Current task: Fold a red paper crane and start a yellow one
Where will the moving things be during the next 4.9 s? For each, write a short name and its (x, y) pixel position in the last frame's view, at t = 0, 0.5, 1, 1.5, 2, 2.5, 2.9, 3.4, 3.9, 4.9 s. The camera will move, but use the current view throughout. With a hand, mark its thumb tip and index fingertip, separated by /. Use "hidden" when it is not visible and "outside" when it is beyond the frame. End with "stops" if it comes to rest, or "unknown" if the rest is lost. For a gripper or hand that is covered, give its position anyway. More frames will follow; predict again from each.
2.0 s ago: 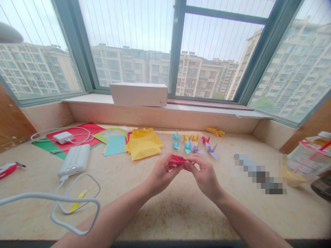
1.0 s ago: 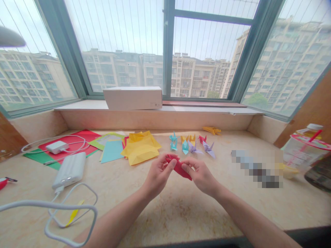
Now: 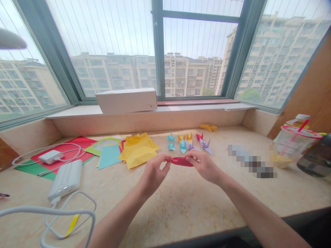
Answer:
red origami paper crane: (181, 162) (183, 163) (182, 165) (182, 163) (182, 167) (180, 169) (179, 168) (179, 171) (182, 164) (179, 164)
left hand: (170, 162)/(173, 162) (171, 166)/(173, 169) (171, 166)/(172, 168) (171, 164)/(174, 164) (178, 174)/(179, 169) (174, 168)/(174, 172) (173, 166)/(173, 171) (175, 168)/(174, 174) (173, 165)/(175, 166) (174, 161)/(177, 161)
right hand: (187, 157)/(184, 161) (189, 158)/(185, 163) (188, 158)/(185, 164) (188, 158)/(185, 162) (187, 161)/(185, 166) (185, 163)/(183, 167) (184, 163)/(182, 165) (182, 167)/(182, 170) (186, 160)/(185, 164) (181, 163)/(179, 160)

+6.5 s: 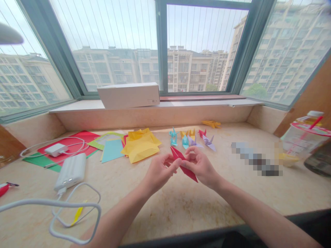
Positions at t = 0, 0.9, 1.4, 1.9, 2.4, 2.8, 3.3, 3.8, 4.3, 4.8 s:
red origami paper crane: (183, 164) (182, 160) (179, 156) (178, 154) (180, 160) (182, 161) (182, 164) (177, 159) (180, 157) (180, 160)
left hand: (182, 159)/(180, 163) (180, 159)/(181, 158) (181, 161)/(180, 165) (181, 159)/(182, 162) (180, 159)/(182, 158) (182, 161)/(183, 161) (180, 159)/(182, 162) (175, 154)/(174, 151) (179, 161)/(183, 156) (181, 160)/(180, 162)
right hand: (180, 162)/(186, 156) (183, 158)/(183, 159) (181, 165)/(181, 162) (180, 162)/(180, 160) (181, 160)/(178, 149) (182, 160)/(181, 160) (183, 157)/(182, 153) (183, 165)/(177, 159) (186, 163)/(180, 160) (186, 161)/(182, 161)

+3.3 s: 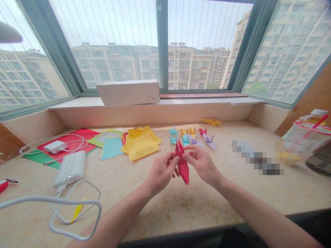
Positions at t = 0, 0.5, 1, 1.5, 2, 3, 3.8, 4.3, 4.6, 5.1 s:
red origami paper crane: (182, 163) (177, 158) (180, 156) (180, 158) (181, 158) (180, 161) (179, 153) (181, 154) (181, 162) (183, 164)
left hand: (181, 158)/(182, 160) (175, 152)/(174, 149) (179, 159)/(183, 155) (181, 158)/(180, 160) (181, 157)/(182, 160) (179, 154)/(178, 159) (178, 156)/(176, 154) (180, 156)/(179, 151) (181, 157)/(180, 155) (180, 159)/(180, 159)
right hand: (183, 155)/(182, 151) (183, 164)/(177, 157) (186, 162)/(180, 158) (186, 159)/(182, 159) (185, 156)/(184, 156) (183, 158)/(180, 150) (183, 158)/(181, 156) (184, 156)/(182, 151) (185, 158)/(184, 156) (187, 160)/(186, 158)

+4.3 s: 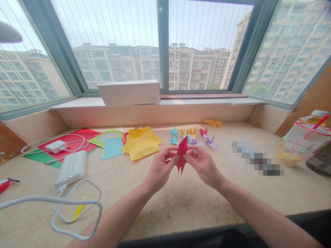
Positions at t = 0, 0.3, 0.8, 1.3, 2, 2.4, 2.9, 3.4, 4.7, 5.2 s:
red origami paper crane: (182, 154) (182, 162) (184, 164) (183, 156) (184, 153) (182, 155) (180, 150) stops
left hand: (181, 156)/(180, 151) (181, 157)/(181, 155) (181, 158)/(180, 159) (180, 154)/(181, 152) (181, 159)/(179, 145) (181, 159)/(184, 151) (182, 156)/(184, 159) (181, 156)/(180, 153) (181, 157)/(179, 155) (183, 158)/(182, 152)
right hand: (185, 156)/(183, 151) (186, 158)/(184, 156) (188, 160)/(187, 158) (187, 154)/(184, 148) (188, 151)/(188, 145) (187, 154)/(185, 152) (183, 158)/(181, 158) (183, 159)/(181, 148) (183, 158)/(181, 157) (183, 160)/(180, 153)

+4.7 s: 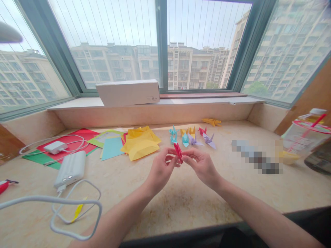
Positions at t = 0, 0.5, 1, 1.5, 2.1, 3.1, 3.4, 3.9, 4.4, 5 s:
left hand: (180, 156)/(178, 155) (182, 157)/(181, 151) (180, 155)/(178, 148) (179, 154)/(180, 154) (180, 156)/(181, 156) (180, 156)/(179, 151) (180, 156)/(177, 150) (180, 157)/(176, 152) (181, 158)/(178, 154) (181, 156)/(177, 149)
right hand: (182, 158)/(180, 156) (182, 159)/(180, 153) (186, 154)/(183, 149) (183, 157)/(180, 151) (182, 157)/(176, 152) (184, 155)/(187, 150) (184, 156)/(182, 155) (186, 155)/(184, 154) (184, 154)/(182, 153) (181, 158)/(180, 148)

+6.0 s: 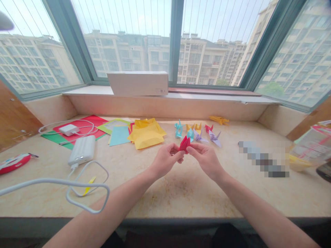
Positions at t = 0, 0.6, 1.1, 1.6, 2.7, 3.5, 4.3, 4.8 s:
red origami paper crane: (185, 145) (188, 148) (182, 147) (184, 146) (184, 149) (183, 151) (181, 148) (181, 151)
left hand: (187, 151)/(183, 155) (192, 155)/(188, 154) (189, 154)/(185, 147) (189, 152)/(189, 148) (186, 149)/(185, 148) (187, 151)/(187, 150) (184, 148)/(182, 149) (184, 153)/(185, 154)
right hand: (188, 148)/(184, 145) (192, 144)/(189, 146) (192, 145)/(192, 139) (189, 147)/(190, 140) (190, 149)/(191, 148) (189, 154)/(188, 154) (189, 151)/(188, 150) (190, 151)/(189, 150)

